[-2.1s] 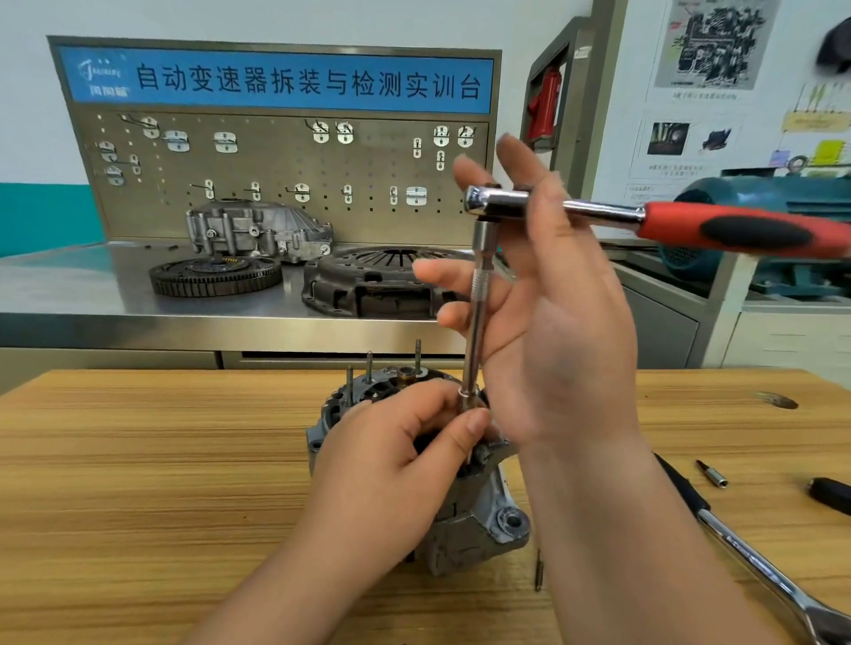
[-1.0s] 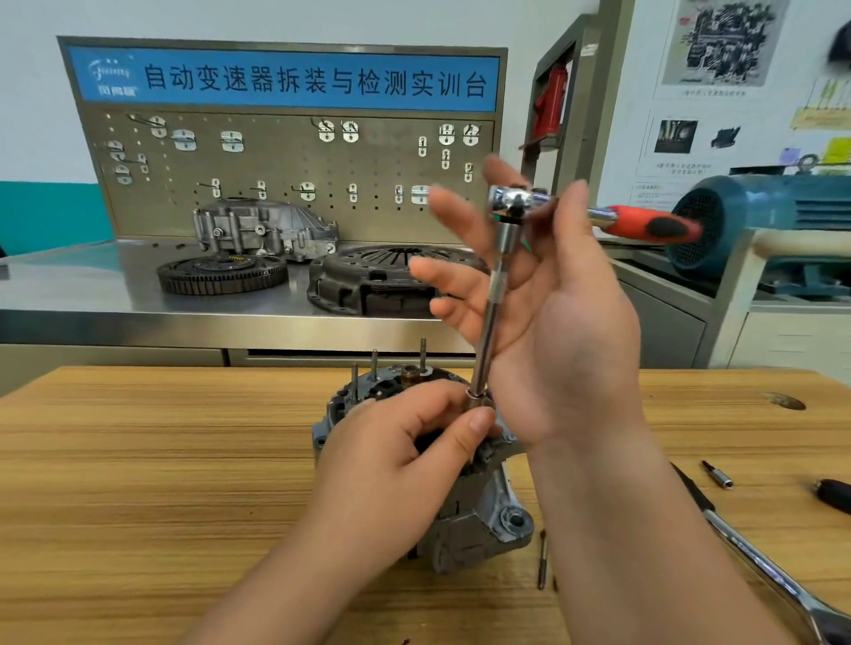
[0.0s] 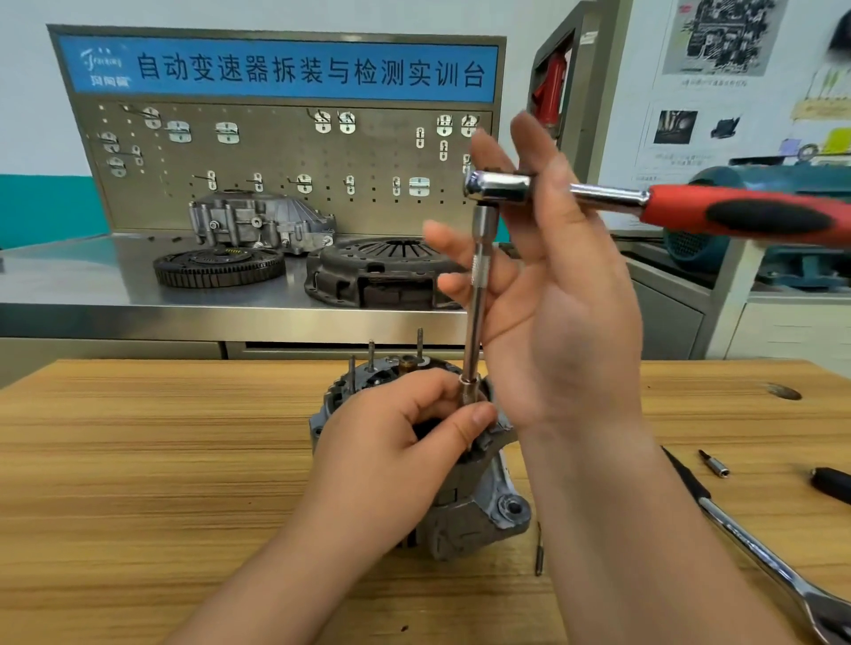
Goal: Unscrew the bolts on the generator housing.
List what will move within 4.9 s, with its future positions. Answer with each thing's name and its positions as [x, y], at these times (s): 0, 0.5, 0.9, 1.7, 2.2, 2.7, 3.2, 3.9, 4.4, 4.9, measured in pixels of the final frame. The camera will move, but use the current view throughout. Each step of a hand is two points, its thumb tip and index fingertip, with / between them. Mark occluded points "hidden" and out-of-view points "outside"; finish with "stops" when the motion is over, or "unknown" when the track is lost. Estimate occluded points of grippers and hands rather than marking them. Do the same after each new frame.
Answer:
red-handled ratchet wrench with extension and socket: [592, 197] [595, 199] [574, 196] [582, 194] [586, 196] [588, 197] [578, 196] [537, 189] [538, 190] [583, 195]
left hand: [494, 393]/[486, 409] [492, 395]/[482, 427] [492, 400]/[487, 406] [480, 396]/[500, 390] [494, 395]/[493, 400] [493, 394]/[492, 404] [485, 401]/[492, 394] [490, 394]/[499, 383] [483, 393]/[502, 382] [493, 395]/[505, 378]
right hand: [535, 165]/[496, 124] [538, 166]/[502, 125] [492, 177]/[487, 109] [540, 164]/[478, 133] [545, 161]/[488, 120] [543, 155]/[490, 111] [517, 164]/[492, 99] [550, 167]/[450, 157] [553, 162]/[462, 153] [551, 165]/[464, 155]

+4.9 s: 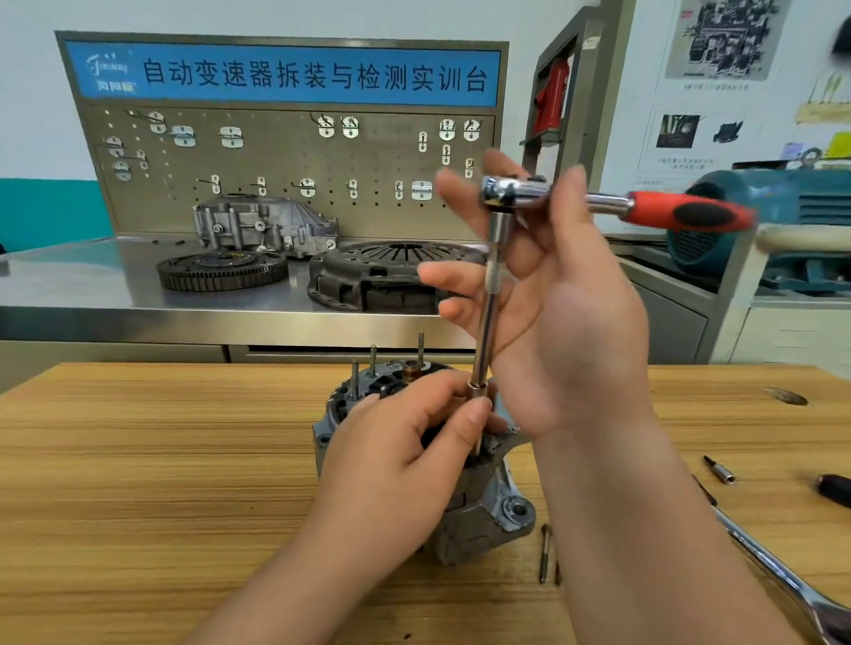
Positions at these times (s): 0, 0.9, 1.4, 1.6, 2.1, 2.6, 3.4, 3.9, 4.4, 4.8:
red-handled ratchet wrench with extension and socket: [589, 202] [575, 199] [564, 200] [547, 198] [547, 198] [578, 203] [542, 186] [564, 195] [568, 198] [580, 199]
left hand: [498, 402]/[510, 385] [491, 412]/[496, 427] [493, 409]/[500, 411] [489, 406]/[502, 424] [489, 406]/[497, 401] [496, 407]/[501, 392] [494, 403]/[487, 398] [487, 405]/[490, 415] [488, 404]/[493, 415] [496, 411]/[501, 390]
right hand: [556, 172]/[469, 162] [511, 179]/[497, 126] [503, 179]/[504, 114] [560, 177]/[473, 159] [559, 176]/[478, 162] [541, 181]/[480, 166] [465, 192]/[441, 158] [489, 187]/[481, 132] [492, 189]/[481, 114] [536, 170]/[474, 140]

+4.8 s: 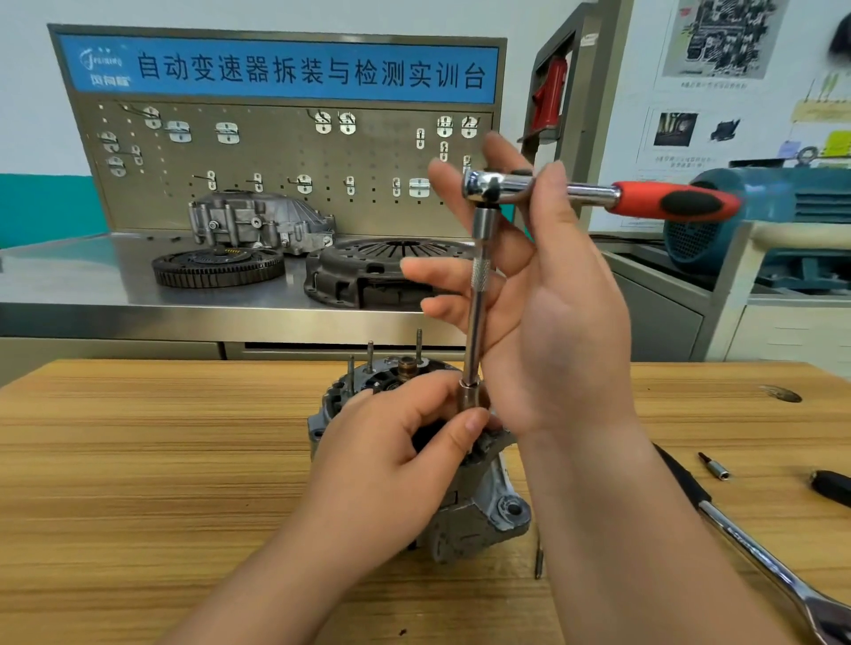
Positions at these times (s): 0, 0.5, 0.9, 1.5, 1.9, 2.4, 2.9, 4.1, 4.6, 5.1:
red-handled ratchet wrench with extension and socket: [576, 193] [544, 189] [588, 199] [552, 191] [579, 192] [580, 199] [572, 194] [560, 191] [613, 203] [502, 54]
left hand: [491, 407]/[497, 386] [492, 410]/[497, 379] [492, 405]/[502, 367] [494, 405]/[501, 399] [497, 403]/[497, 410] [488, 395]/[493, 401] [495, 405]/[490, 395] [485, 402]/[482, 383] [434, 362]/[451, 369] [375, 311]/[408, 325]
right hand: [532, 163]/[470, 133] [547, 167]/[472, 147] [537, 161]/[482, 119] [558, 168]/[475, 149] [533, 161]/[476, 123] [514, 170]/[487, 119] [510, 164]/[473, 124] [501, 157]/[448, 131] [447, 297]/[420, 339] [401, 450]/[422, 433]

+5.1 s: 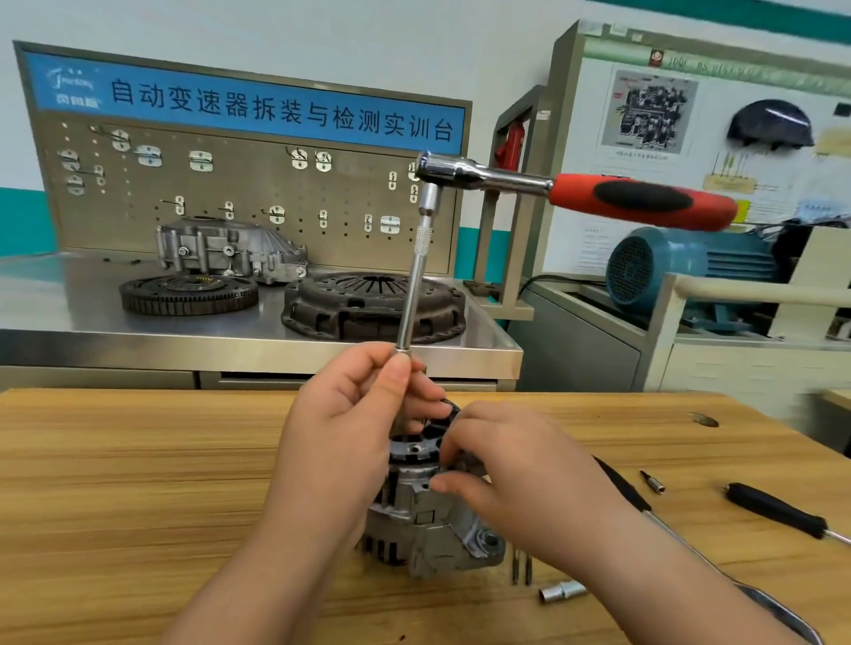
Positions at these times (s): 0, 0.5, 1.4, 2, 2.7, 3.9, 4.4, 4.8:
red-handled ratchet wrench with extension and socket: [505, 180] [496, 159] [501, 220] [490, 195] [411, 202] [505, 267] [506, 282] [506, 285]
gray metal generator housing: [423, 492] [423, 492] [423, 492] [426, 489] [397, 507] [406, 509] [394, 498] [393, 499]
long dark bolt: hidden [429, 476] [548, 559] [548, 571] [548, 571] [548, 571] hidden hidden
left hand: [400, 353]/[429, 365] [395, 341]/[417, 366] [380, 354]/[390, 389] [375, 348]/[404, 373] [393, 357]/[407, 365] [456, 426]/[430, 450] [430, 433]/[433, 444] [421, 431]/[436, 434]
right hand: [412, 468]/[426, 454] [419, 436]/[413, 433] [544, 527]/[538, 527] [494, 473]/[472, 424] [400, 523]/[382, 474] [472, 239]/[440, 259] [481, 254]/[442, 266] [483, 256]/[428, 267]

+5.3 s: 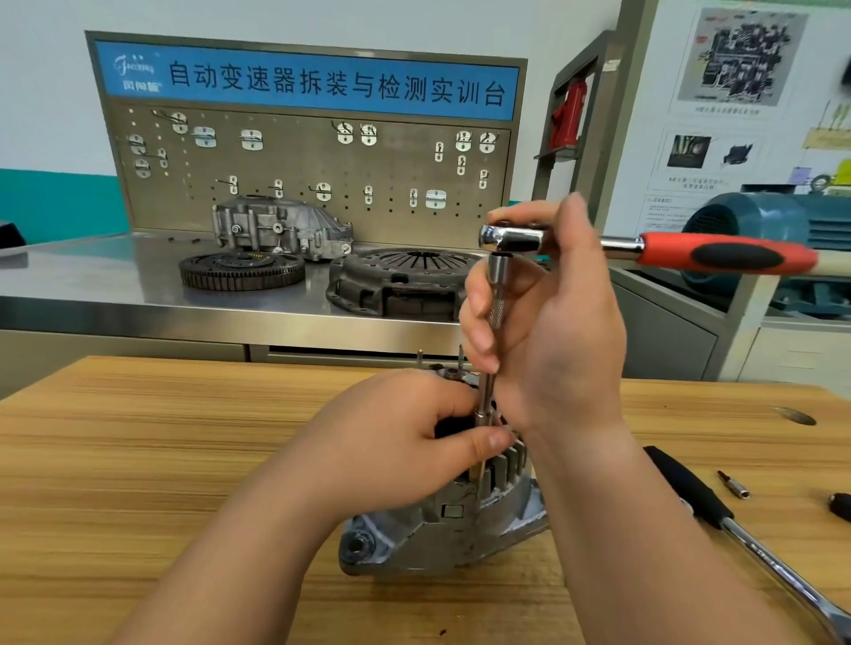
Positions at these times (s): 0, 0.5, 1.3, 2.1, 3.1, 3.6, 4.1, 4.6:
red-handled ratchet wrench with extension and socket: [605, 245] [544, 237] [551, 235] [538, 235] [597, 241] [592, 248] [593, 240] [589, 247]
gray metal generator housing: [443, 499] [454, 492] [478, 504] [451, 495] [473, 502] [470, 498] [470, 495] [468, 491]
left hand: [513, 430]/[453, 451] [512, 426]/[478, 448] [516, 438]/[473, 447] [509, 433]/[493, 431] [516, 435]/[505, 426] [498, 418]/[473, 444] [512, 412]/[512, 443] [505, 414]/[507, 425]
right hand: [549, 203]/[490, 230] [522, 198]/[502, 232] [502, 218]/[509, 224] [543, 192]/[477, 219] [544, 212]/[511, 177] [559, 219]/[499, 211] [555, 215]/[499, 220] [537, 225]/[519, 187]

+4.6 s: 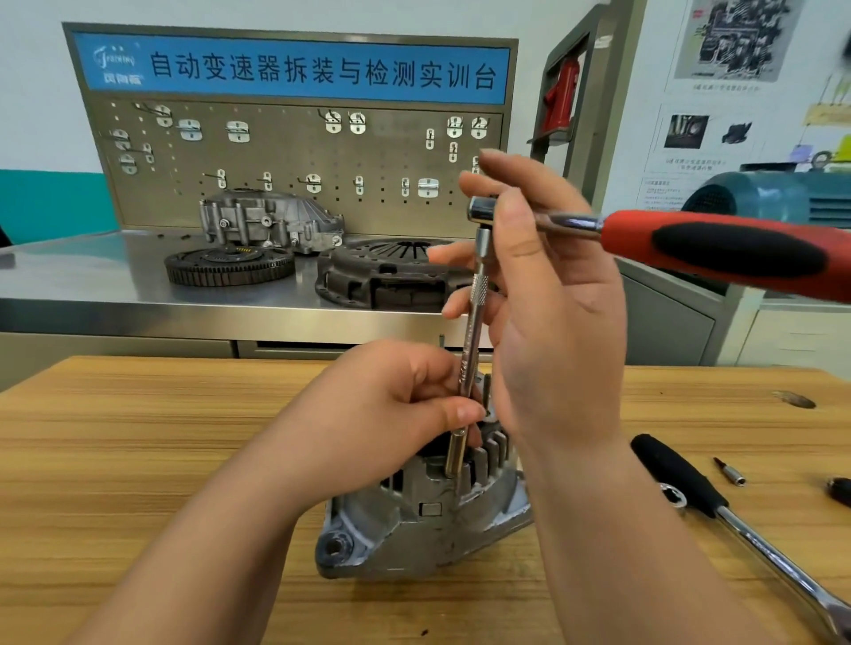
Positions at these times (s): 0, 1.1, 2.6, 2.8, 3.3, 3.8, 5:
red-handled ratchet wrench with extension and socket: [561, 223] [530, 221] [546, 222] [559, 215] stops
left hand: [481, 406]/[483, 417] [483, 425]/[466, 426] [477, 426]/[454, 426] [480, 424]/[453, 434] [485, 427]/[445, 428] [488, 423]/[455, 427] [480, 426]/[446, 421]
right hand: [501, 199]/[479, 157] [470, 197]/[461, 124] [477, 197]/[464, 135] [526, 182]/[444, 166] [531, 183]/[434, 165] [502, 179]/[450, 146] [496, 178]/[467, 130]

